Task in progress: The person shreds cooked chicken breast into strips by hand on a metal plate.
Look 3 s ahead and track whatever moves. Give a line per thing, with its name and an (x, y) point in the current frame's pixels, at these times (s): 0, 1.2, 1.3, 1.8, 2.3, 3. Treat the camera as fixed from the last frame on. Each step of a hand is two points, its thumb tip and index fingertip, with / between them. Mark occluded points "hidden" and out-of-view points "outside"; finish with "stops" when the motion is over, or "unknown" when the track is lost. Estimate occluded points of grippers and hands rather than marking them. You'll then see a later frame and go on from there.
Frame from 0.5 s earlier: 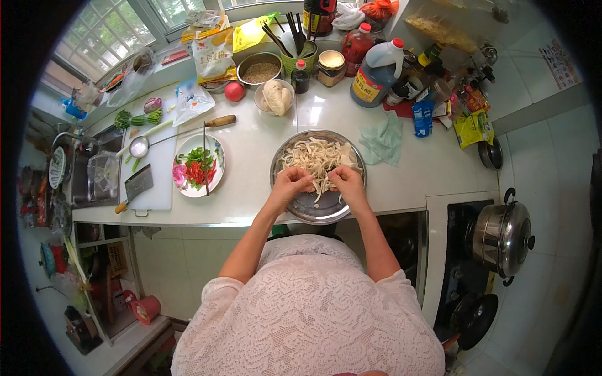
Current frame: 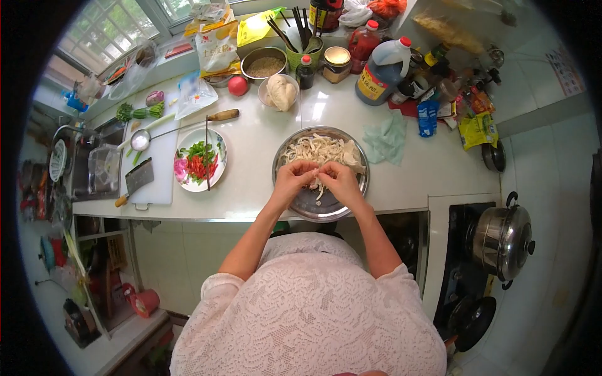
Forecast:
small piece of cooked chicken: (317, 171) (311, 181) (311, 177) (311, 185) stops
left hand: (316, 172)/(316, 168) (310, 187)/(311, 181) (308, 183)/(308, 178) (308, 188)/(306, 181) (314, 181)/(314, 180) (311, 187)/(311, 181)

